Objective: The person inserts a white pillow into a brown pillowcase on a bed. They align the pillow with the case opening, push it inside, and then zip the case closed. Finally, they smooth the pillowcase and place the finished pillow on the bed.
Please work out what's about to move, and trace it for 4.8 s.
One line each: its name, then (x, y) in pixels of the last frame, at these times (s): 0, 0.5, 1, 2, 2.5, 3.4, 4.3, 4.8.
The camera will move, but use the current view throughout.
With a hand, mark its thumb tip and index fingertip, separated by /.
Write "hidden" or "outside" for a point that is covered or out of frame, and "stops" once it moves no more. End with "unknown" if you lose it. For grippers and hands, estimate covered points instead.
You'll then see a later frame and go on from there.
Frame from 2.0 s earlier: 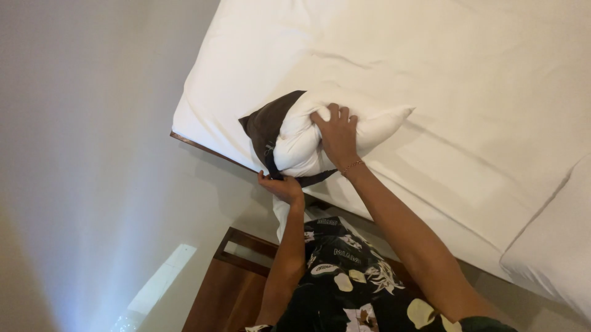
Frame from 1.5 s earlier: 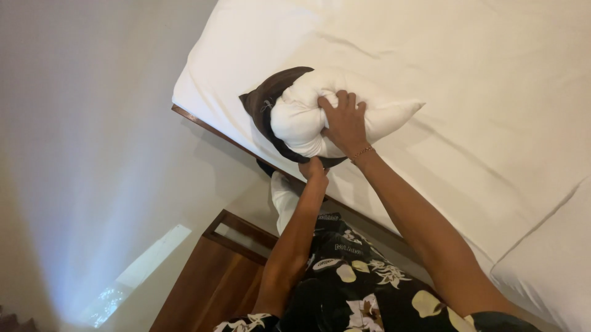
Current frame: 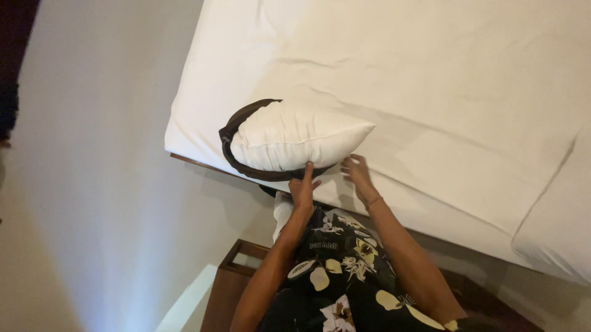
white pillow: (295, 136) (292, 143) (281, 155) (258, 155) (270, 163) (269, 152) (288, 155) (283, 157)
brown pillowcase: (242, 159) (230, 131) (270, 118) (301, 131) (301, 130) (292, 178) (277, 143) (276, 154)
left hand: (313, 161)/(308, 174) (324, 169)/(300, 150) (327, 168)/(340, 166) (255, 146)/(258, 150) (284, 174)/(286, 167) (325, 151)/(313, 135) (240, 167)/(223, 170) (218, 148)/(213, 135)
right hand: (345, 159)/(352, 155) (327, 161)/(324, 160) (326, 159)/(323, 163) (315, 152)/(313, 153) (307, 159)/(314, 153) (336, 159)/(340, 147) (362, 133)/(365, 126) (360, 140)/(367, 129)

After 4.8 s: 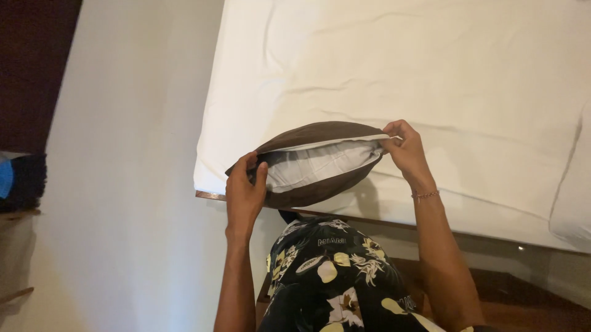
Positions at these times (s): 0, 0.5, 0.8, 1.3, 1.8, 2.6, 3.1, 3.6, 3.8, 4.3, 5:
white pillow: (316, 166) (305, 182) (308, 165) (304, 166) (311, 155) (307, 144) (299, 152) (302, 149) (303, 149) (308, 151) (300, 139)
left hand: (262, 164)/(254, 155) (228, 181)/(231, 171) (225, 160)/(222, 159) (229, 153)/(221, 148) (228, 149)/(223, 142) (224, 140)/(217, 129) (238, 141)/(233, 133) (240, 136)/(232, 129) (249, 152)/(238, 132) (238, 146)/(240, 143) (229, 126)/(232, 127)
right hand: (381, 141)/(385, 130) (366, 169)/(370, 148) (383, 157)/(381, 149) (366, 171)/(372, 158) (394, 147)/(393, 149) (371, 133)/(368, 129) (320, 155)/(323, 141) (334, 136)/(333, 132) (338, 126)/(338, 123) (347, 126)/(348, 123) (315, 136)/(307, 124)

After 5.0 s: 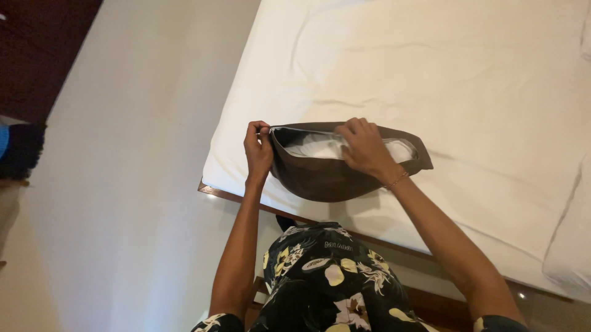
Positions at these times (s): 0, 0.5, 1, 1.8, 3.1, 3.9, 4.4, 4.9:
white pillow: (331, 148) (349, 149) (351, 145) (350, 142) (379, 141) (345, 157) (361, 156) (345, 163)
brown pillowcase: (340, 166) (339, 163) (338, 160) (339, 157) (342, 149) (327, 162) stops
left hand: (264, 126)/(267, 127) (266, 128)/(266, 130) (266, 125)/(267, 126) (266, 123)/(267, 123) (318, 155)/(322, 134) (305, 145)/(304, 145) (316, 150)/(311, 149) (301, 150)/(297, 146)
right hand: (344, 148)/(339, 136) (268, 133)/(276, 132) (270, 127)/(277, 130) (275, 124)/(280, 127) (329, 142)/(332, 144) (343, 174)/(350, 176) (325, 172)/(323, 167) (357, 168)/(355, 165)

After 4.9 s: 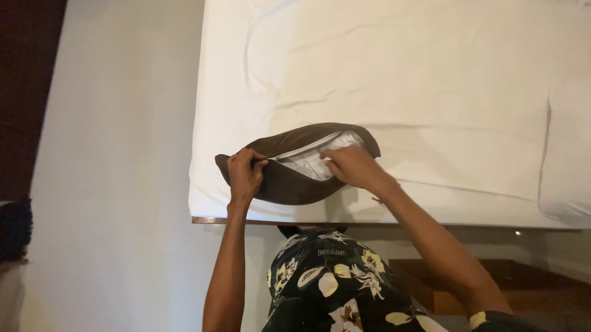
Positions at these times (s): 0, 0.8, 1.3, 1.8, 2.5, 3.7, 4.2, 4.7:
white pillow: (314, 163) (324, 157) (313, 160) (309, 158) (352, 153) (340, 153) (343, 153) (347, 146)
right hand: (325, 166)/(324, 163) (358, 152)/(357, 148) (331, 142)/(319, 136) (318, 138)/(314, 138) (299, 151)/(292, 146) (283, 156)/(282, 156) (279, 156)/(285, 157) (299, 155)/(305, 156)

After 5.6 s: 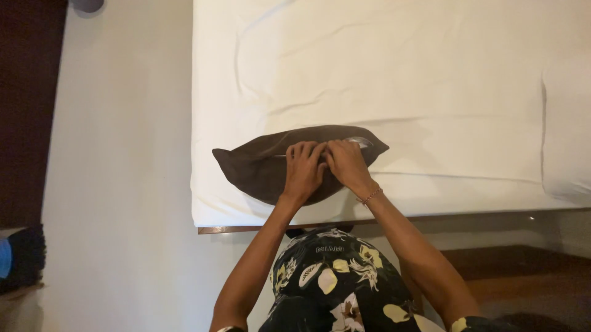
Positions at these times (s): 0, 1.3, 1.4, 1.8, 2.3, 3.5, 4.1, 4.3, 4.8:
white pillow: (360, 143) (341, 144) (343, 146) (349, 151) (352, 146) hidden hidden hidden hidden
brown pillowcase: (300, 164) (295, 164) (294, 165) (294, 166) (296, 165) (313, 164) (328, 199) (328, 206) (317, 169)
left hand: (325, 165)/(326, 145) (319, 149)/(317, 144) (319, 152)/(316, 146) (309, 155)/(313, 144) (310, 158)/(308, 157) (326, 162)/(321, 161) (243, 189)/(241, 206) (284, 193)/(279, 212) (286, 184)/(262, 174)
right hand: (326, 155)/(329, 155) (324, 173)/(334, 163) (327, 174)/(332, 163) (313, 160)/(313, 156) (319, 155)/(319, 157) (389, 143)/(390, 146) (397, 169)/(396, 175) (375, 180)/(370, 184) (370, 186)/(376, 172)

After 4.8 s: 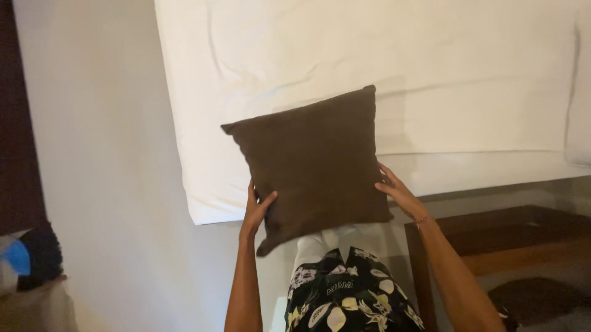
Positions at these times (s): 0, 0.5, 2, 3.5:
brown pillowcase: (312, 166) (311, 143) (311, 156) (311, 152)
left hand: (279, 189)/(252, 175) (312, 123)/(296, 104) (307, 127)/(294, 111) (316, 164)/(295, 146)
right hand: (372, 183)/(379, 162) (317, 132)/(312, 107) (309, 132)/(309, 113) (315, 161)/(321, 137)

